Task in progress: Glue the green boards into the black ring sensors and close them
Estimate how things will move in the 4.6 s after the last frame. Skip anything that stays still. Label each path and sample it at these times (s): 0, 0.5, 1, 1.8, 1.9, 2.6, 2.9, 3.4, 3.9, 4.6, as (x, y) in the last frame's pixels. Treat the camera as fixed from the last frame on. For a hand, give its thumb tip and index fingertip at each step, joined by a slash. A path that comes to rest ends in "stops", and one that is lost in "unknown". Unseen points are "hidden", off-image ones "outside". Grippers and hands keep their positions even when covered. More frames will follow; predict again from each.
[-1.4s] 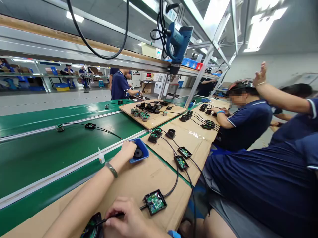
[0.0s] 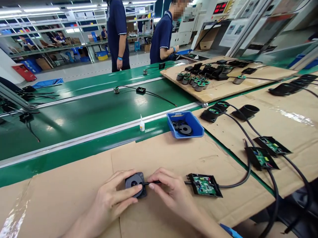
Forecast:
black ring sensor with cabled circuit box: (204, 185) (203, 183) (202, 182) (205, 183) (206, 184) (205, 185) (199, 186) stops
black ring cover: (134, 184) (134, 184) (135, 184) (136, 197) (141, 203) (141, 210) (139, 213) (138, 212) (139, 202) (140, 198)
left hand: (135, 195)/(142, 187) (132, 193)/(141, 187) (132, 190)/(141, 186) (138, 202)/(141, 192) (141, 208)/(137, 180) (140, 197)/(139, 177) (143, 202)/(144, 186) (142, 199)/(143, 186) (141, 192)/(143, 185) (145, 192)/(143, 183)
right hand: (151, 182)/(146, 184) (152, 182)/(147, 184) (152, 180)/(147, 183) (146, 200)/(144, 180) (147, 202)/(145, 180) (146, 204)/(146, 187) (142, 212)/(145, 189) (142, 208)/(144, 187) (142, 200)/(144, 184) (141, 205)/(143, 184)

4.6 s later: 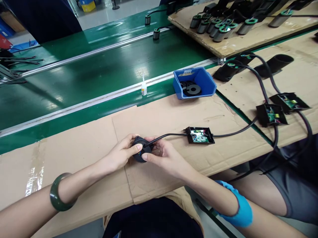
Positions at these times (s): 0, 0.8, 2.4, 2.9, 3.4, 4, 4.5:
black ring cover: (142, 151) (139, 162) hidden hidden (137, 156) (137, 161) (137, 166)
left hand: (146, 145)/(145, 140) (144, 155)/(141, 144) unknown
right hand: (143, 156)/(145, 141) (142, 164)/(144, 146) unknown

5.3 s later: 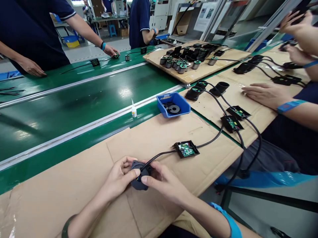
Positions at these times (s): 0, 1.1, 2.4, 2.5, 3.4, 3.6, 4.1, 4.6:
black ring sensor with cabled circuit box: (186, 149) (186, 152) (3, 218) hidden hidden hidden hidden (0, 214)
black ring sensor with cabled circuit box: (193, 95) (193, 95) (193, 95) (193, 95) (203, 87) (203, 99) (136, 162) (138, 165)
right hand: (140, 177)/(138, 167) (181, 156)/(177, 156) (43, 207)/(40, 209) unknown

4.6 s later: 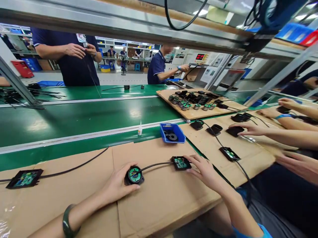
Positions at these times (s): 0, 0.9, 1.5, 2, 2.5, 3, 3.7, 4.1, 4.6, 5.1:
black ring sensor with cabled circuit box: (134, 175) (135, 176) (135, 174) (139, 176) (141, 179) (142, 184) (142, 187) stops
small white glue bottle: (140, 130) (140, 130) (147, 131) (157, 167) (172, 180) (184, 184) (167, 189) (164, 189) stops
left hand: (137, 187)/(138, 166) (141, 190)/(135, 166) (138, 184)/(137, 169) (146, 173)/(143, 173) (144, 178)/(145, 177) (144, 185)/(146, 183) (146, 187)/(146, 183) stops
right hand: (185, 166)/(182, 158) (147, 161)/(146, 162) (143, 131)/(142, 131) (156, 170)/(150, 165) (174, 176)/(163, 170) (189, 178)/(180, 177) (162, 191)/(162, 183) (158, 190)/(158, 183) stops

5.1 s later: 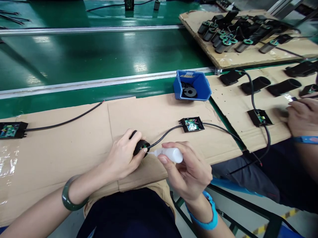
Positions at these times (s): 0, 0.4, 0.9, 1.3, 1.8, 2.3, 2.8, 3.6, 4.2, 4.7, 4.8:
black ring sensor with cabled circuit box: (141, 147) (141, 147) (141, 147) (141, 147) (138, 149) (140, 152) (141, 153) (141, 151) (133, 130) stops
small white glue bottle: (170, 155) (168, 159) (168, 161) (170, 157) (201, 147) (168, 156) (169, 158) (181, 159) (150, 77) (145, 74) (145, 74)
left hand: (145, 147)/(145, 144) (146, 147)/(145, 144) (145, 147)/(145, 143) (145, 147)/(146, 144) (149, 151)/(146, 144) (153, 176)/(147, 150) (153, 176)/(146, 150) (152, 171)/(146, 147) (142, 140)/(137, 126) unknown
right hand: (161, 153)/(162, 149) (159, 157)/(160, 152) (159, 159)/(160, 153) (161, 154)/(162, 149) (205, 146)/(193, 141) (161, 157)/(165, 147) (163, 155)/(164, 146) (177, 159)/(180, 146) (146, 71)/(147, 72) (165, 57)/(168, 54) (185, 54)/(186, 55)

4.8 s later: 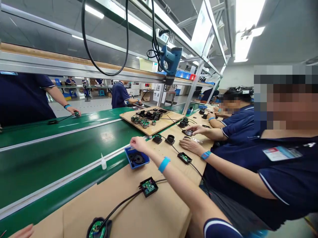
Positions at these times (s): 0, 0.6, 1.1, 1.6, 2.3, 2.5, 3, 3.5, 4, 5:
black ring sensor with cabled circuit box: (99, 229) (99, 229) (98, 237) outside outside stops
black ring cover: hidden (115, 186) (77, 222) (86, 224) outside outside outside outside stops
right hand: (126, 144)/(127, 143) (119, 190)/(111, 179) (114, 221)/(110, 215) outside outside outside outside/(114, 236) outside/(115, 237) (121, 235)/outside (124, 236)/(118, 235)

